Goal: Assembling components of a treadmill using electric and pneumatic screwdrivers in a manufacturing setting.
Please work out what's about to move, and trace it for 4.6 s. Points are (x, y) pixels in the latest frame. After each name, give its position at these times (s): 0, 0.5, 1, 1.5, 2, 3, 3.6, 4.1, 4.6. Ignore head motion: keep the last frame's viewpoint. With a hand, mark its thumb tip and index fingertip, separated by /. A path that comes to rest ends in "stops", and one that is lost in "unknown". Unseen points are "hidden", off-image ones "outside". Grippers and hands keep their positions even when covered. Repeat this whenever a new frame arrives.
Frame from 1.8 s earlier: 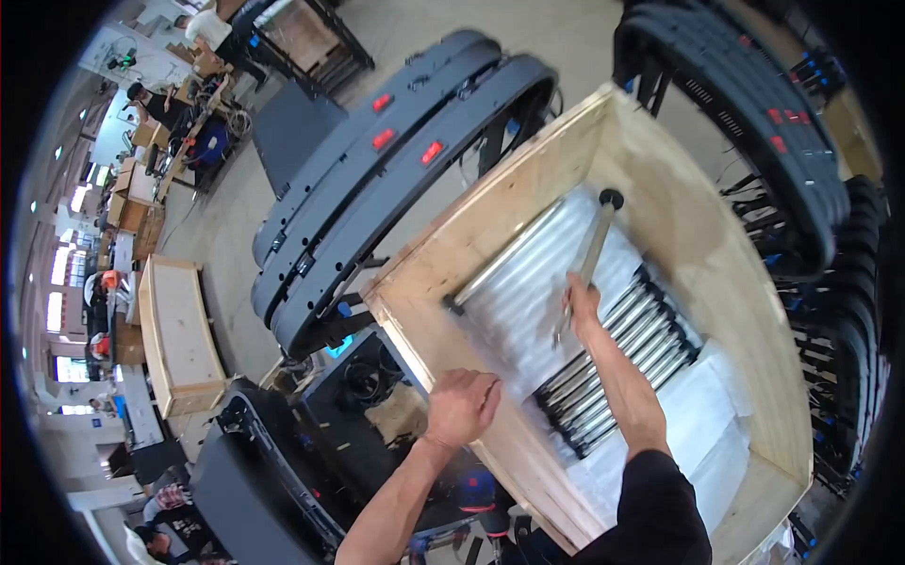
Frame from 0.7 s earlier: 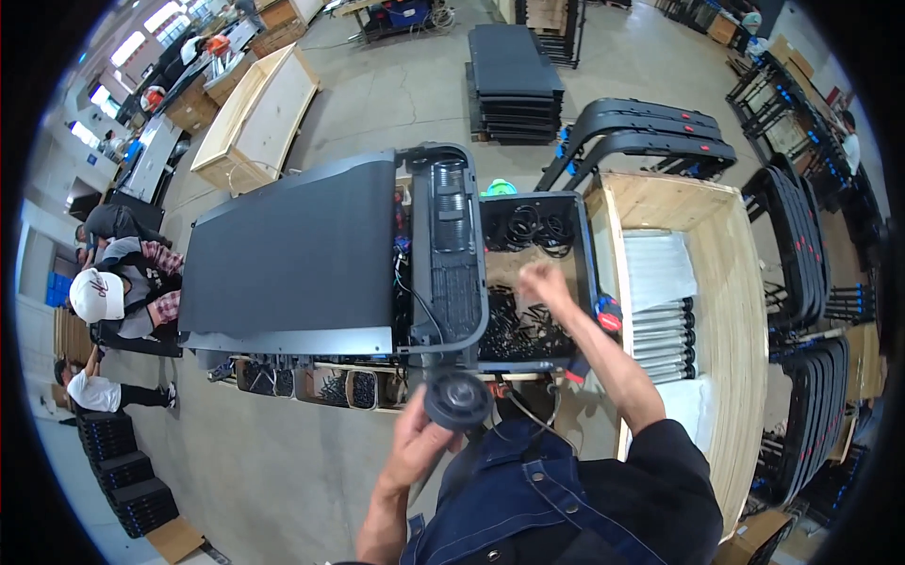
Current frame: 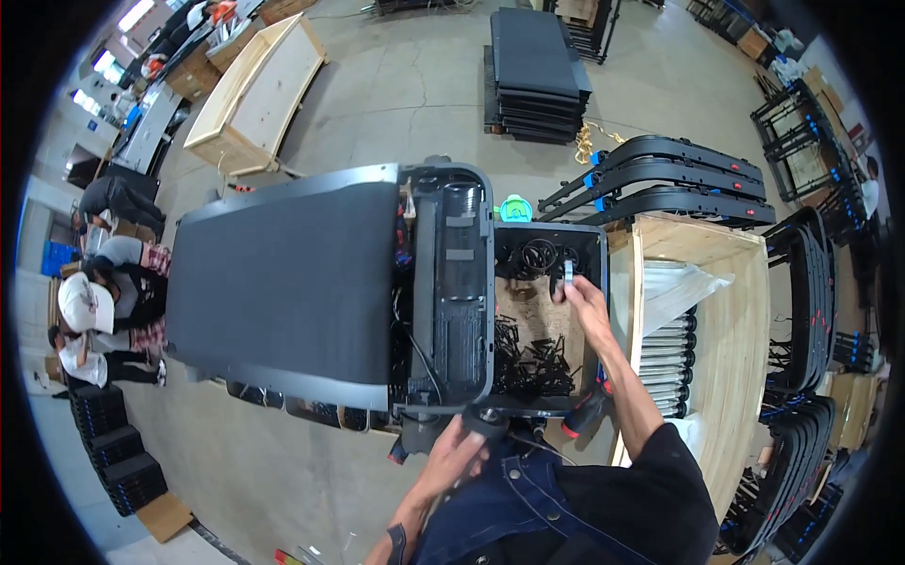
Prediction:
steel roller with black pulley: (474, 441) (489, 448) (446, 473) (330, 245) (354, 162) hidden hidden hidden hidden
black rubber drive belt: (564, 278) (500, 434) (472, 434) (473, 204) (444, 127) hidden (371, 163) (434, 169) (442, 161)
left hand: (481, 434)/(484, 421) (492, 452)/(484, 415) (454, 452)/(454, 410) (440, 207)/(423, 189) (355, 188)/(353, 179) (310, 283)/(303, 280) (381, 404)/(379, 401) (426, 411)/(420, 412) (429, 395)/(415, 397)
right hand: (566, 286)/(558, 290) (519, 438)/(510, 431) (479, 448)/(502, 428) (448, 215)/(459, 207) (421, 119)/(442, 136) (336, 178)/(381, 180) (373, 158)/(402, 172) (439, 163)/(456, 178) (444, 152)/(458, 166)

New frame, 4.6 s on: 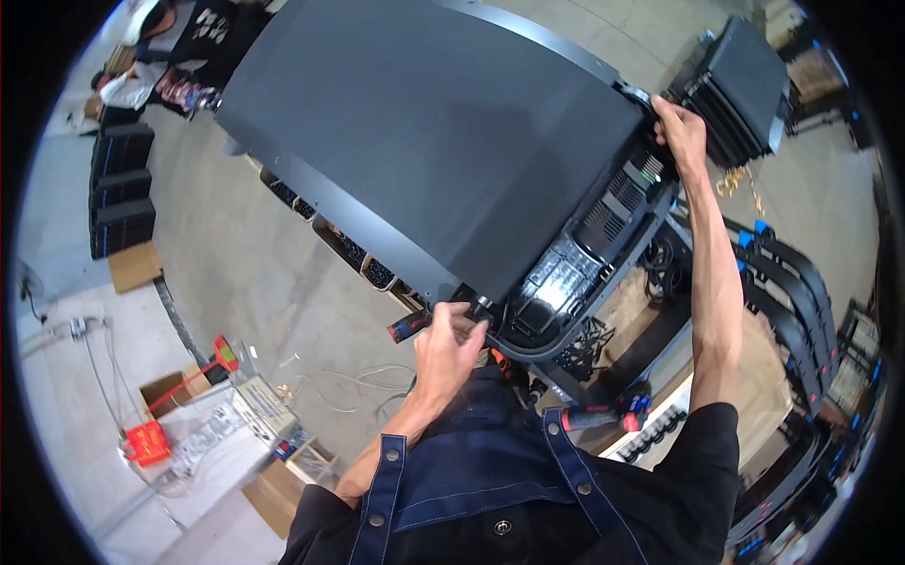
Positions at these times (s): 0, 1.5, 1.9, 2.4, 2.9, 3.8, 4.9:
blue cordless driver with long bit: (625, 411) (625, 411) (625, 411) (625, 411) (626, 414) (540, 423) (574, 415)
left hand: (482, 323)/(467, 315) (473, 303)/(480, 303) (471, 293)/(483, 300) (474, 305)/(478, 299) (462, 302)/(469, 296) (463, 305)/(466, 297) (455, 301)/(479, 300)
right hand: (655, 98)/(653, 118) (504, 345)/(509, 346) (494, 332)/(499, 332) (482, 343)/(491, 336) (598, 413)/(615, 433) (510, 427)/(530, 407) (544, 425)/(554, 411)

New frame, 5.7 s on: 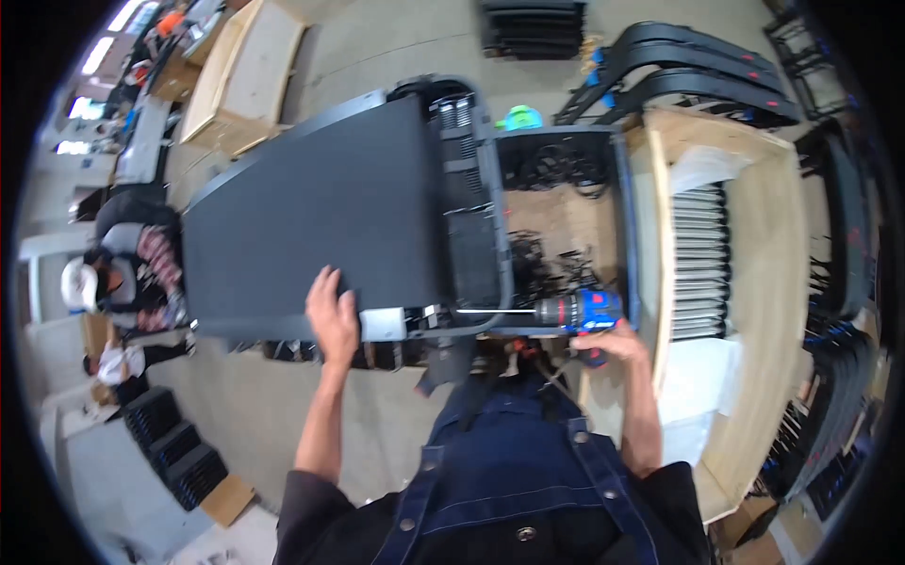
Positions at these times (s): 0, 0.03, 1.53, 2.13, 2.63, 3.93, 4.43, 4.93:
black treadmill deck: (346, 219) (346, 219) (346, 219) (346, 219) (346, 219) (330, 151) (386, 229) (334, 233)
blue cordless driver with long bit: (585, 314) (591, 313) (629, 286) stops
left hand: (348, 295)/(335, 273) (344, 297)/(332, 275) (257, 303)/(251, 285) (265, 313)/(256, 296) (262, 320)/(251, 297) (113, 205)/(115, 190) (270, 148)/(267, 155) (253, 273)/(246, 252)
right hand: (577, 344)/(581, 316) (580, 343)/(586, 314) (394, 306)/(400, 304) (408, 301)/(409, 299) (397, 297)/(391, 295) (376, 245)/(368, 235) (424, 412)/(416, 409) (312, 372)/(321, 379)

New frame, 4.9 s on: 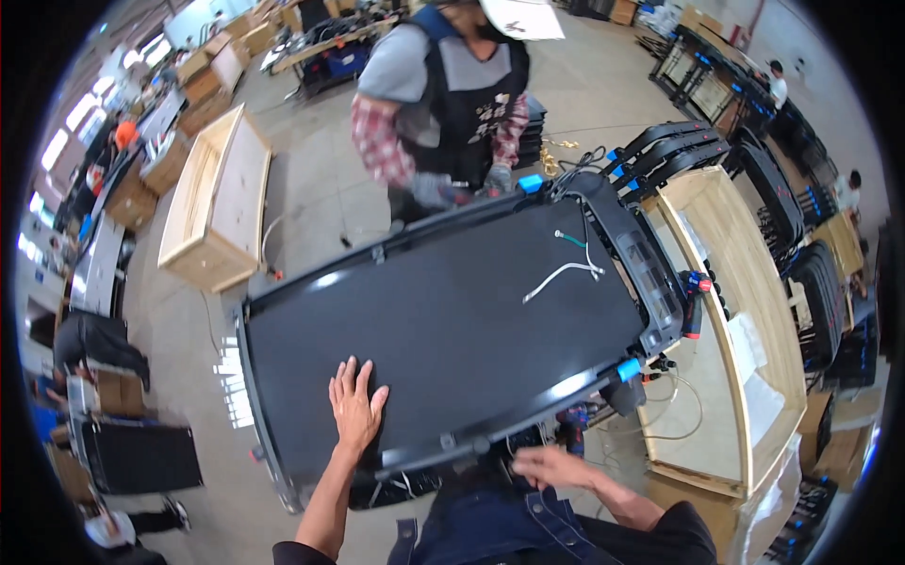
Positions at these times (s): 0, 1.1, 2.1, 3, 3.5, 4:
blue and red cordless drill: (571, 425) (578, 419) (617, 428) (627, 407) (653, 386) (682, 380)
black L-shaped bracket: hidden (515, 362) (515, 362) (515, 362) (506, 365) (579, 375)
left hand: (385, 385)/(368, 361) (528, 448)/(524, 440) (526, 441)/(527, 442) (541, 416)/(554, 412) (499, 364)/(488, 364) (569, 380)/(559, 385)
right hand: (518, 461)/(524, 467) (576, 440)/(593, 409) (621, 446)/(611, 431) (622, 431)/(615, 417) (639, 413)/(635, 392) (663, 402)/(662, 383)

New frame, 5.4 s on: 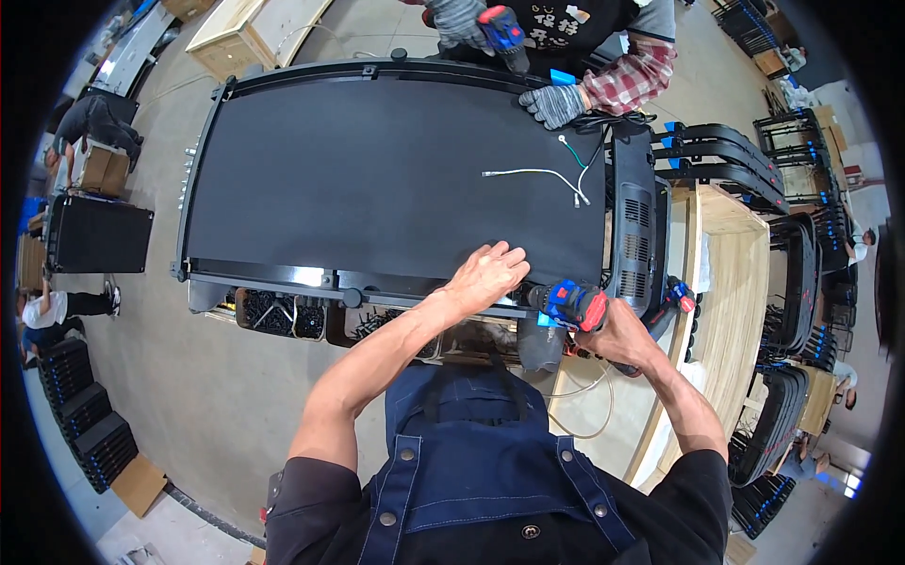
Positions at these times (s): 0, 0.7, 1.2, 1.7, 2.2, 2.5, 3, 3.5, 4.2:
blue and red cordless drill: (571, 307) (565, 302) (562, 323) (562, 362) (539, 367) (554, 371) (587, 329) (583, 330) (583, 349)
left hand: (514, 283)/(512, 275) (503, 308)/(507, 295) (425, 342)/(426, 338) (418, 332)/(419, 331) (453, 340)/(459, 329) (473, 338)/(476, 326) (528, 321)/(547, 328) (549, 323)/(538, 302) (431, 324)/(419, 302)
right hand: (583, 340)/(587, 326) (582, 327)/(574, 299) (586, 348)/(576, 317) (546, 391)/(551, 374) (525, 403)/(527, 372) (537, 402)/(538, 379) (581, 359)/(587, 341) (588, 339)/(584, 317) (570, 377)/(564, 340)

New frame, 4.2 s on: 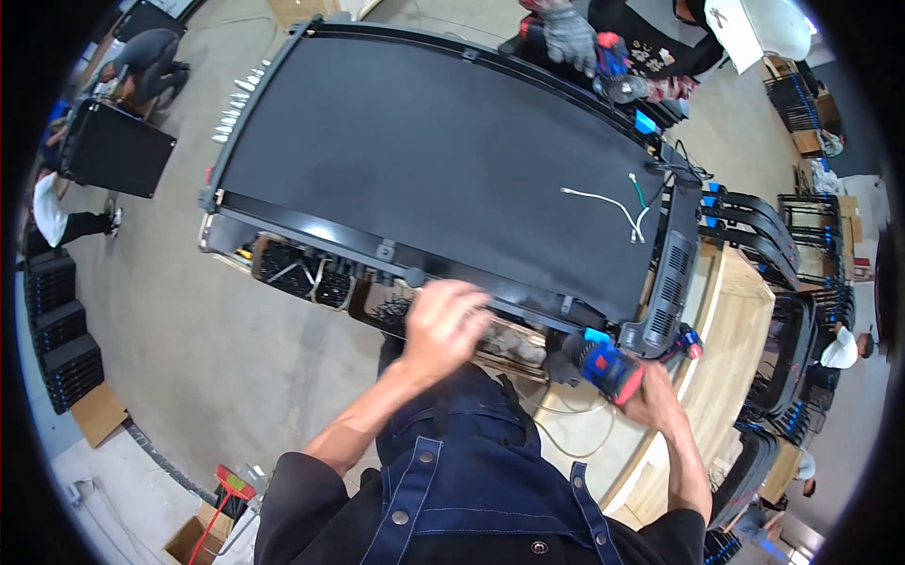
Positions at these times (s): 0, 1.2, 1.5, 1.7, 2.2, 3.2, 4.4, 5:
black treadmill deck: (445, 177) (445, 177) (445, 177) (445, 177) (462, 170) (247, 181) (93, 171) (120, 204)
blue and red cordless drill: (608, 369) (483, 343) (488, 347) (485, 346) (515, 346) hidden hidden hidden
left hand: (495, 318)/(487, 294) (414, 299)/(423, 266) (412, 306)/(428, 282) (407, 294)/(405, 264) (432, 294)/(412, 267) unknown
right hand: (602, 391)/(602, 356) (477, 353)/(508, 343) (479, 354)/(503, 349) (482, 350)/(502, 341) (493, 266)/(470, 251) (380, 152)/(361, 157) (97, 149)/(100, 144) (96, 120)/(92, 138)

